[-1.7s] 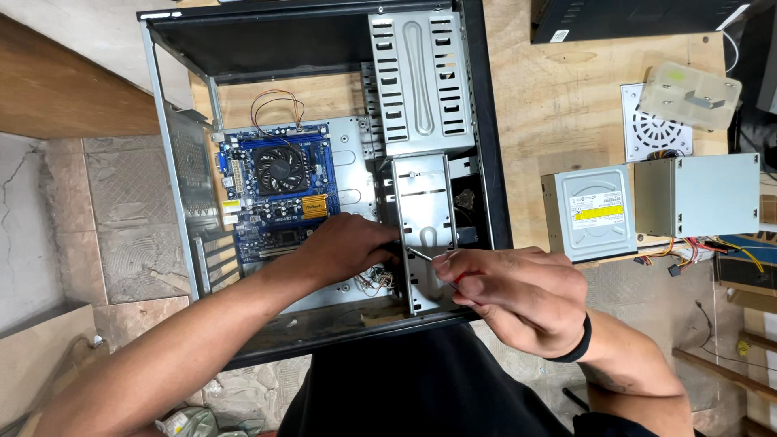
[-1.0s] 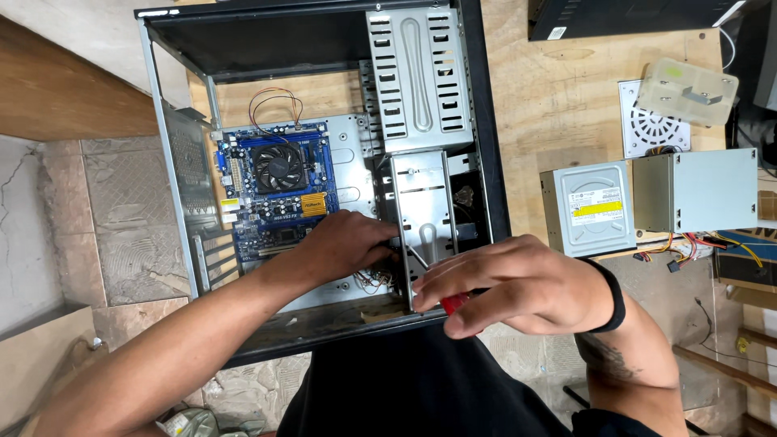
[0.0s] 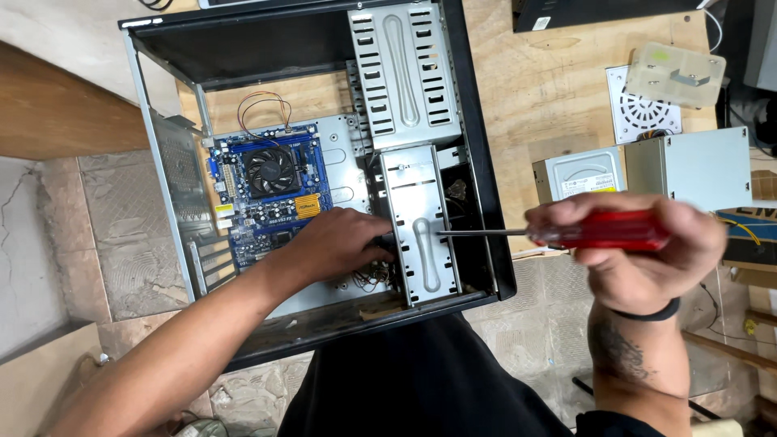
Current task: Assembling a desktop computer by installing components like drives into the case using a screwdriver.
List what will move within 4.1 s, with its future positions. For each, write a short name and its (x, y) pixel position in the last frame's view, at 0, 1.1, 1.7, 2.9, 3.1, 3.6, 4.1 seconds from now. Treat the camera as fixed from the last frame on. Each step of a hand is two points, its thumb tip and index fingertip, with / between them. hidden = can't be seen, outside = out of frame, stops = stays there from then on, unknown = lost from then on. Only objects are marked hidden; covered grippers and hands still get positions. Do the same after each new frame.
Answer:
red-handled screwdriver: (565, 231) (569, 192) (526, 175) (544, 162) stops
optical drive with yellow label: (583, 180) (583, 180) (583, 180) (560, 201) (564, 198) (600, 192) (589, 180)
left hand: (390, 259)/(385, 249) (150, 306)/(156, 290) (412, 338)/(405, 335) (449, 293)/(439, 291) (470, 302)/(458, 295) (621, 265)/(619, 240) (558, 163)/(594, 144)
right hand: (595, 263)/(669, 208) (576, 176)/(590, 143) (523, 155)/(523, 133) (572, 254)/(567, 205) (574, 251)/(578, 208) (613, 247)/(633, 201) (622, 219)/(638, 167)

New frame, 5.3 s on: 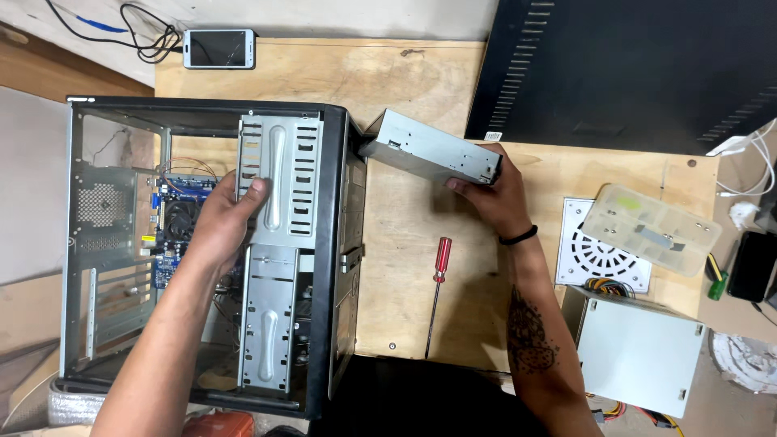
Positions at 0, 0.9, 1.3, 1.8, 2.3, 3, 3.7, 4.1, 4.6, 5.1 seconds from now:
optical drive with yellow label: (435, 148) (395, 168) (380, 159) (372, 164) (362, 159) (363, 156) (365, 156) hidden hidden hidden
left hand: (261, 176)/(262, 168) (247, 193)/(248, 188) (238, 192)/(238, 189) (268, 196)/(264, 191) (265, 173)/(231, 141) (271, 167)/(235, 137) (269, 166)/(231, 137) (267, 171)/(218, 136) (228, 238)/(207, 197) (353, 315)/(358, 302)
right hand: (446, 183)/(468, 154) (420, 198)/(434, 164) (405, 185)/(416, 154) (369, 188)/(374, 152) (367, 183)/(365, 134) (362, 178)/(359, 132) (363, 179)/(358, 131) (369, 187)/(374, 143) (412, 284)/(414, 259) (521, 396)/(521, 377)

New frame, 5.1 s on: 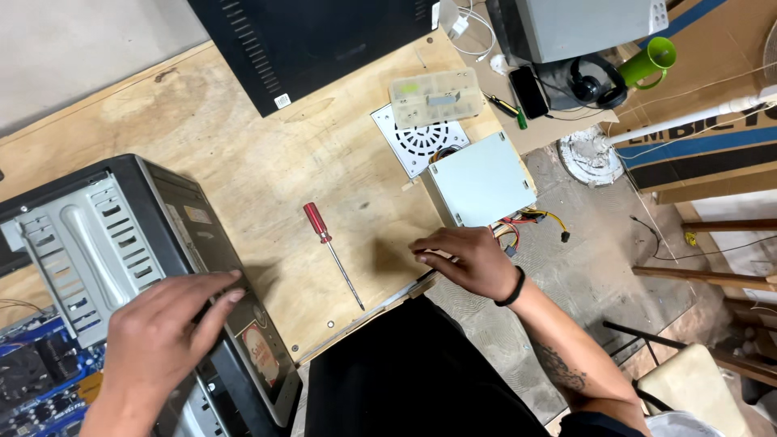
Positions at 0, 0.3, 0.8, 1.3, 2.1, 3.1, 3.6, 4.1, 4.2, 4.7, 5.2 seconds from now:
small metal screw: hidden hidden hidden hidden hidden (451, 135) (449, 134) (426, 142) (420, 143) (406, 136) (413, 118)
left hand: (238, 299)/(235, 286) (285, 270)/(283, 258) (342, 274)/(334, 254) (368, 250)/(363, 241) (377, 247)/(371, 237) (444, 140)/(439, 132) (450, 141)/(452, 137) (428, 150)/(427, 142) (420, 150)/(417, 143) (406, 140)/(404, 139) (410, 118)/(410, 120)
right hand: (419, 260)/(411, 248) (480, 228)/(473, 217) (511, 153)/(504, 147) (482, 102)/(479, 98) (450, 93)/(452, 90) (454, 143)/(460, 95) (452, 145)/(458, 108) (487, 103)/(496, 74) (497, 98)/(503, 76) (496, 109)/(496, 100) (501, 103)/(500, 95)

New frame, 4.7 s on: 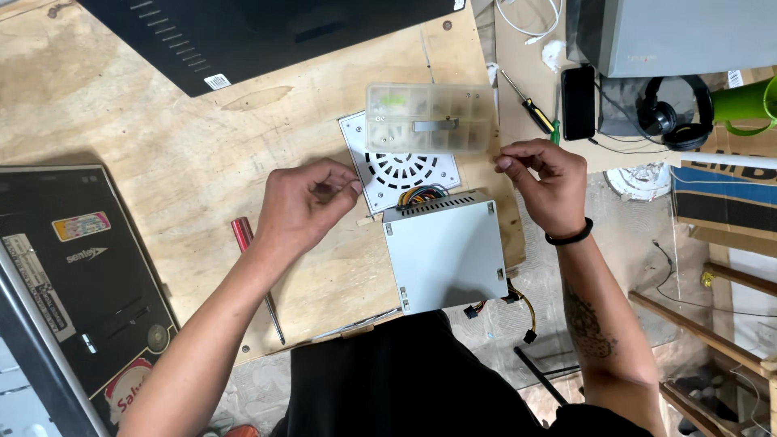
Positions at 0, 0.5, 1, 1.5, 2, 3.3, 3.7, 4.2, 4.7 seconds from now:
red-handled screwdriver: (246, 243) (246, 243) (246, 243) (246, 243) (246, 243) (286, 251) (149, 218) (98, 174) (94, 174)
small metal screw: (359, 182) (380, 154) hidden hidden hidden hidden outside outside outside
left hand: (357, 189)/(357, 185) (374, 154)/(376, 155) (432, 103)/(434, 104) (421, 103)/(426, 101) (467, 169)/(468, 164) outside outside outside outside
right hand: (502, 158)/(505, 148) (514, 149)/(514, 139) (475, 100)/(476, 89) (475, 93)/(471, 89) (469, 156)/(459, 163) (250, 242)/(278, 221) (93, 225)/(134, 175) (66, 189)/(87, 143) (62, 188)/(85, 146)

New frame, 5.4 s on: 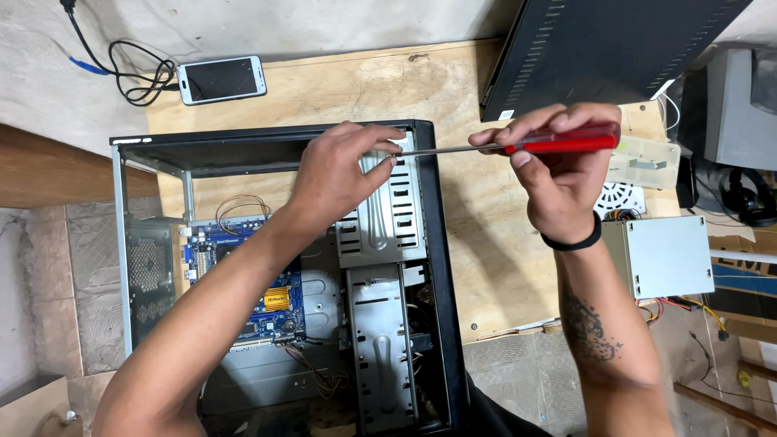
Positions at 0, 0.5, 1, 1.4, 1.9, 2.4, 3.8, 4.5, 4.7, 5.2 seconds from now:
red-handled screwdriver: (516, 147) (467, 107) (380, 101) (367, 101) (361, 102) (357, 105) (350, 109) (369, 124) (374, 122) (384, 128)
small metal screw: (398, 154) (393, 156) (330, 158) (321, 159) (317, 162) (316, 162) (313, 163) hidden hidden hidden
left hand: (390, 159)/(401, 136) (313, 162)/(313, 150) (324, 172)/(310, 144) (325, 173)/(311, 142) (325, 172)/(311, 143) (324, 172)/(310, 145) (323, 173)/(310, 143) (312, 176)/(308, 143) (288, 172)/(293, 154) (432, 141)/(420, 66)
right hand: (519, 149)/(561, 127) (468, 106)/(488, 72) (383, 102)/(377, 64) (373, 102)/(362, 64) (368, 103)/(357, 65) (364, 108)/(350, 67) (336, 124)/(349, 87) (319, 137)/(363, 120) (320, 136)/(380, 129) (328, 125)/(363, 128)

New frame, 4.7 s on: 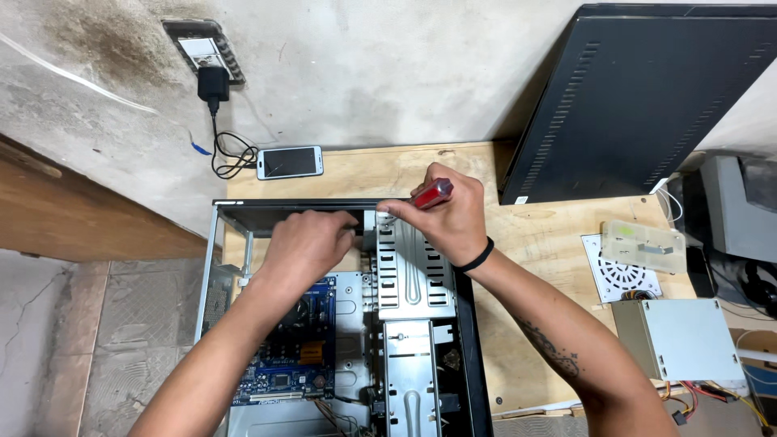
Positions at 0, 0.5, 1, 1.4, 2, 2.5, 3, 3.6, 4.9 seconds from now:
red-handled screwdriver: (425, 198) (428, 203) (421, 211) (414, 218) (411, 215) (409, 212) (405, 198) (401, 182) (401, 174)
left hand: (348, 234)/(351, 221) (479, 207)/(470, 160) (473, 196)/(459, 212) (471, 215)/(462, 227) (401, 254)/(430, 242) (429, 215)/(398, 206) (447, 192)/(448, 160) (420, 160)/(422, 147) (410, 150)/(412, 138)
right hand: (383, 206)/(429, 202) (386, 199)/(413, 203) (405, 211)/(406, 209) (406, 231)/(415, 232) (397, 247)/(406, 248) (396, 228)/(400, 219) (410, 205)/(410, 201) (397, 195)/(386, 194) (398, 183)/(386, 168)

